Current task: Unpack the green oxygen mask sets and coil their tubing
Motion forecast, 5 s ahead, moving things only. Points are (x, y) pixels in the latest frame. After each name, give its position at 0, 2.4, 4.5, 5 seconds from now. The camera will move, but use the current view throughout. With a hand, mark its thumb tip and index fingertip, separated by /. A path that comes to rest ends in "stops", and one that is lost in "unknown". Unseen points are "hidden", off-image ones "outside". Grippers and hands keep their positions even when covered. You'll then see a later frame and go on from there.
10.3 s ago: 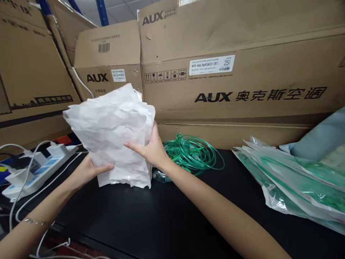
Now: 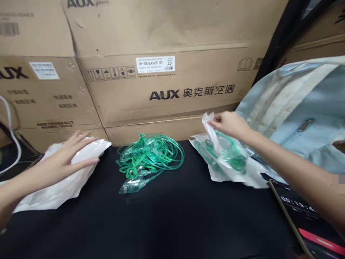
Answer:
oxygen mask pouch: hidden hidden (30, 152) (62, 162)
right hand: (209, 123)/(214, 129) (206, 145)/(206, 142) (162, 128)/(161, 130) (201, 143)/(203, 141)

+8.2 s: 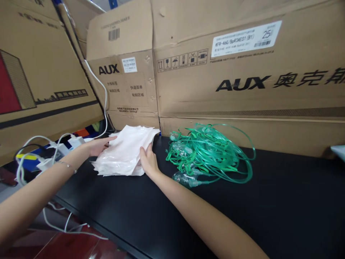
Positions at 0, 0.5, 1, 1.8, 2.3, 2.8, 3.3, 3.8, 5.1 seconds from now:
stack of empty white pouches: (125, 151) (127, 139) (116, 131) (125, 152) (138, 157) stops
pile of green masks and tubing: (205, 154) (205, 154) (205, 154) (205, 154) (205, 154) (211, 160) (294, 181) (299, 181) (313, 185)
left hand: (119, 137)/(117, 145) (119, 135)/(117, 135) (113, 138)/(112, 125) (122, 153)/(121, 148) (126, 131)/(121, 124) (200, 160)/(184, 143) (224, 163)/(225, 156) (229, 169)/(230, 166) (177, 170)/(180, 168)
right hand: (142, 148)/(149, 141) (140, 137)/(162, 130) (135, 142)/(155, 111) (132, 158)/(148, 142) (157, 140)/(167, 127) (218, 155)/(212, 146) (235, 175)/(226, 164) (260, 181)/(246, 177) unknown

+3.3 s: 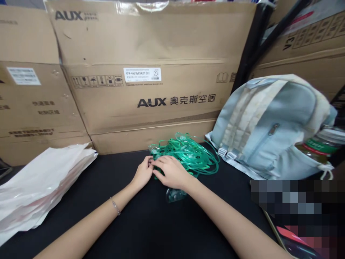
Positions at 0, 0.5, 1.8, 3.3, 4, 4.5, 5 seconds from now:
clear mask with green strap: hidden hidden (117, 180) (106, 183) stops
green oxygen tube: hidden hidden hidden (151, 190) (149, 228) (125, 240) (136, 209)
left hand: (154, 163)/(155, 156) (157, 166)/(158, 163) (105, 187)/(111, 183) (94, 161)/(99, 159) (119, 155)/(123, 154) unknown
right hand: (156, 169)/(152, 163) (174, 167)/(168, 168) (192, 140)/(187, 148) (183, 107)/(174, 117) (166, 179)/(162, 181) (175, 194)/(168, 200) (180, 220)/(172, 226)

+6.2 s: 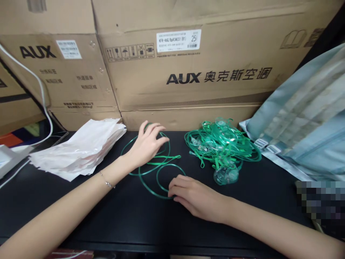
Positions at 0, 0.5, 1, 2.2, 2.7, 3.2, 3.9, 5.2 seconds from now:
green oxygen tube: (156, 169) (166, 184) (164, 183) (173, 189) (177, 176) (184, 176) (171, 180) (176, 191)
left hand: (161, 142)/(167, 140) (151, 134)/(154, 130) (154, 180)/(159, 182) (137, 127)/(141, 126) (149, 179)/(158, 171) (133, 169)/(137, 175) (155, 133)/(160, 142) (158, 167)/(157, 163)
right hand: (177, 198)/(167, 196) (198, 181)/(194, 189) (161, 246)/(171, 196) (205, 185)/(200, 183) (191, 177)/(183, 185) (178, 198)/(174, 193) (196, 187)/(183, 193) (188, 163)/(184, 161)

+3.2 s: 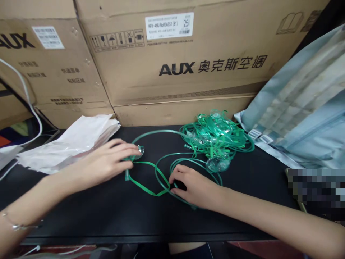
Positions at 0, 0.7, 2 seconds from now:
green oxygen tube: (178, 169) (165, 174) (171, 183)
left hand: (126, 164)/(131, 169) (147, 126)/(153, 136) (153, 161)/(153, 157)
right hand: (172, 190)/(169, 185) (190, 179)/(178, 185) (183, 156)/(179, 154)

